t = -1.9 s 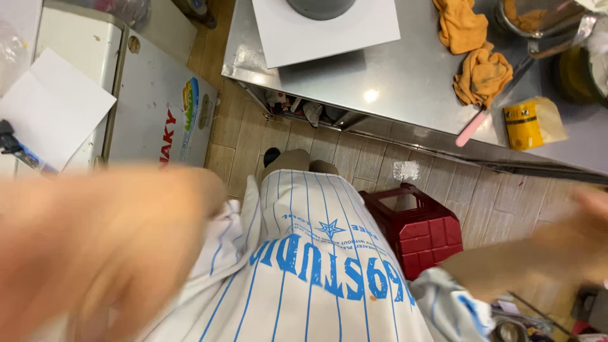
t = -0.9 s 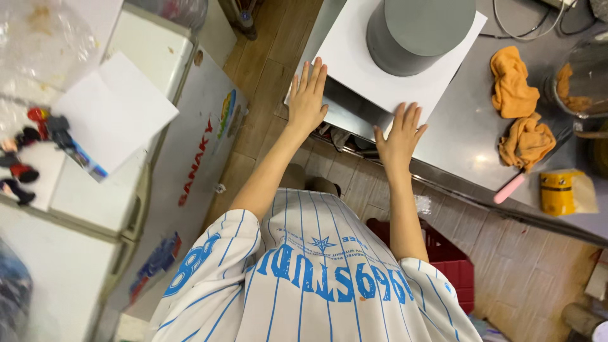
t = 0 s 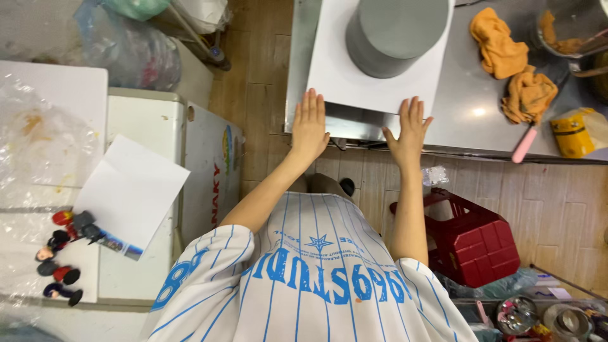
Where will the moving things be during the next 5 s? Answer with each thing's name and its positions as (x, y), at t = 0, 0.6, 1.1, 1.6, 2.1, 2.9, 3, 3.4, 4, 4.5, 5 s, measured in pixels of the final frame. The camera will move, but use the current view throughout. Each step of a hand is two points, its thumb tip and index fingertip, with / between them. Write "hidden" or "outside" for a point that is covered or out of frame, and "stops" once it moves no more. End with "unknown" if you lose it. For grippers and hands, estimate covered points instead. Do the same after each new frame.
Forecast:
gray round cake on white square board: (388, 40) (432, 185) stops
gray-haired figurine with red cape: (58, 272) (58, 272) (58, 272) (58, 272) (123, 309) outside outside (231, 324) outside outside outside
red and gold Iron Man figurine: (67, 222) (67, 222) (67, 222) (67, 222) (67, 222) (67, 222) (183, 239) (163, 234) (175, 339) outside outside
dark gray Batman figurine: (87, 227) (87, 227) (87, 227) (87, 227) (87, 227) (87, 227) (87, 227) (87, 227) (87, 227) (183, 277) (141, 333)
left hand: (326, 133)/(317, 95) (308, 158)/(289, 136) (296, 257)/(289, 253) outside outside (192, 284)/(177, 282) (192, 259)/(174, 257) (173, 249)/(173, 246) (190, 338)/(182, 339) (237, 334)/(232, 330) outside/(231, 339)
right hand: (382, 130)/(406, 98) (351, 171)/(343, 163) (302, 198)/(284, 209) (210, 294)/(190, 294) (135, 290)/(136, 277) (241, 283)/(237, 278) (245, 285)/(242, 280) (261, 255)/(256, 250) (231, 293)/(223, 283) (191, 261)/(200, 237) (168, 276)/(154, 262)

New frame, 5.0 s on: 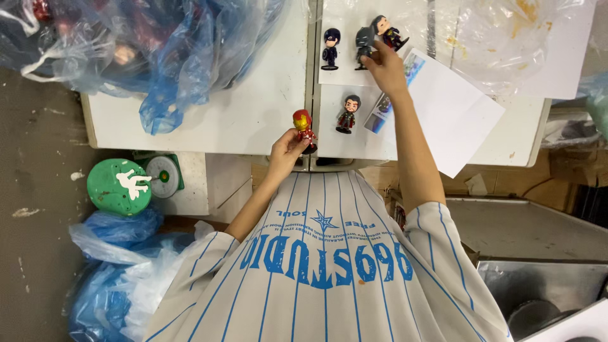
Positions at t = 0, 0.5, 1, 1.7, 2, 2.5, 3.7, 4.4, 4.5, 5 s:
red and gold Iron Man figurine: (304, 129) (311, 130) (308, 107) (257, 184) stops
dark gray Batman figurine: (364, 46) (311, 128) stops
small clear packet of figurines: hidden hidden hidden (171, 62) (177, 72) (176, 48) (339, 190) (414, 189) (413, 179) (394, 191)
large blue plastic bag of toys: (147, 46) (147, 46) (147, 46) (229, 43) (227, 58) (200, 28) (109, 142) stops
left hand: (308, 141)/(306, 135) (315, 139)/(313, 133) (325, 116)/(315, 97) (271, 95)/(247, 74) (255, 105)/(226, 87) (141, 64)/(126, 29) (286, 210)/(281, 212) (319, 207)/(320, 199) (328, 204)/(331, 197) (360, 224)/(364, 213)
right hand: (366, 58)/(377, 41) (387, 119)/(390, 105) (415, 142)/(415, 130) (291, 145)/(277, 139) (200, 68)/(182, 48) (214, 55)/outside (369, 182)/(356, 154) (429, 201)/(417, 181) (427, 192)/(418, 171) (405, 201)/(398, 173)

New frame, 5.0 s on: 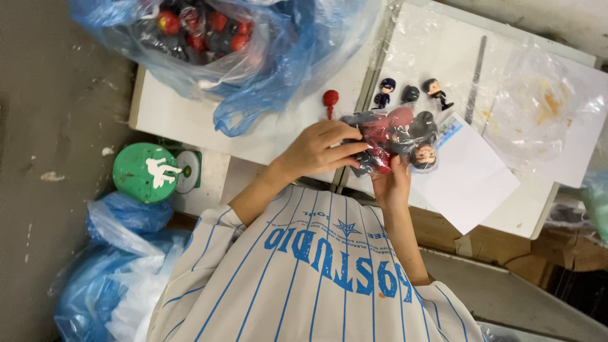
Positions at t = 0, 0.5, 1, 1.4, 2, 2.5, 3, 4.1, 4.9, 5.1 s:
small clear packet of figurines: (391, 141) (349, 137) (319, 122) (288, 139) (295, 137) (297, 141) (287, 107) (279, 145) (265, 124) (248, 95)
left hand: (357, 166)/(364, 148) (294, 100)/(298, 99) (249, 56)/(250, 53) (261, 92)/(266, 86) (273, 105)/(275, 97) (289, 136)/(291, 113) (220, 101)/(193, 53) (233, 101)/(245, 104) (228, 116)/(210, 97) (204, 83)/(184, 63)
right hand: (398, 157)/(393, 136) (346, 162)/(353, 146) (325, 144)/(328, 129) (300, 158)/(305, 147) (308, 162)/(308, 150) (305, 161)/(302, 145) (307, 123)/(297, 112) (326, 126)/(316, 118) (298, 134)/(303, 96) (303, 123)/(315, 78)

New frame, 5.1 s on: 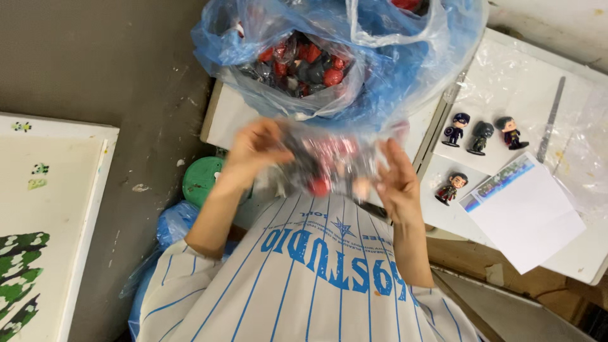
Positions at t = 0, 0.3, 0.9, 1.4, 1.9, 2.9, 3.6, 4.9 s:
gray-haired figurine with red cape: (451, 188) (451, 188) (451, 188) (451, 188) (451, 188) (471, 76) (467, 94) (406, 99)
red and gold Iron Man figurine: (402, 122) (402, 122) (402, 122) (383, 70) (464, 76) (544, 92) (553, 149) (548, 81)
small clear packet of figurines: (328, 163) (269, 59) hidden hidden hidden hidden hidden hidden
large blue plastic bag of toys: (344, 57) (344, 57) (248, 66) (290, 11) stops
left hand: (292, 155)/(276, 139) (286, 84)/(290, 85) (271, 81)/(273, 85) (295, 146)/(294, 140) (370, 130)/(365, 125) (398, 122)/(395, 115) (425, 114)/(421, 105) (449, 46)/(445, 30)
right hand: (378, 189)/(392, 147) (366, 185)/(371, 151) (358, 157)/(362, 145) (337, 124)/(336, 120) (392, 153)/(394, 149) (430, 165)/(434, 161) (467, 197)/(473, 195) (449, 164)/(453, 162)

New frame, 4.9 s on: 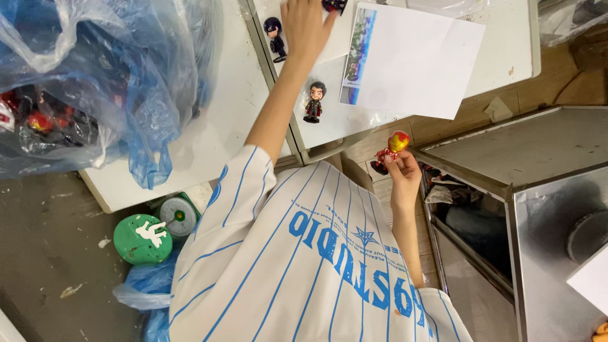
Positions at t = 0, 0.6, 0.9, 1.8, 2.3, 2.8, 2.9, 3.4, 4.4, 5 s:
gray-haired figurine with red cape: (314, 102) (346, 102) (447, 161) (583, 235) outside outside outside outside outside outside
red and gold Iron Man figurine: (391, 151) (413, 152) (474, 191) (574, 297) outside outside outside outside outside outside
left hand: (333, 20)/(318, 4) (352, 120)/(347, 109) (439, 175)/(442, 159) (570, 237)/(577, 228) (591, 205)/outside (593, 200)/outside (591, 205)/outside (579, 209)/outside (588, 216)/outside outside
right hand: (388, 158)/(393, 153) (407, 159)/(412, 151) (462, 198)/(473, 188) (554, 293)/(574, 288) outside outside outside (598, 283)/outside (607, 288)/outside outside

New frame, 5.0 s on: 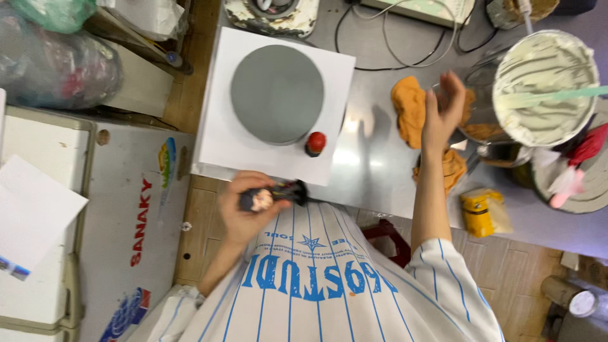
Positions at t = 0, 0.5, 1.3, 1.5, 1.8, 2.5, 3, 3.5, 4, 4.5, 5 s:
gray-haired figurine with red cape: (272, 197) (393, 172) (386, 146) (377, 146) (375, 146) (382, 146) (407, 123) (410, 110) (411, 106) (411, 102) (405, 96)
white hot glue gun: (521, 6) (521, 6) (521, 6) outside outside outside (511, 128) (486, 136) (489, 135) (491, 135) (482, 127)
left hand: (287, 202)/(261, 180) (400, 181)/(390, 159) (390, 153)/(385, 135) (380, 151)/(372, 135) (377, 151)/(372, 137) (385, 157)/(380, 138) (400, 126)/(411, 107) (399, 110)/(412, 99) (397, 103)/(413, 98) (400, 102)/(415, 95) (388, 97)/(407, 89)
right hand: (429, 93)/(447, 75) (437, 75)/(455, 55) outside outside outside outside (509, 157)/(481, 111) (479, 177)/(470, 126) (481, 175)/(476, 125) (482, 174)/(474, 123) (465, 164)/(474, 121)

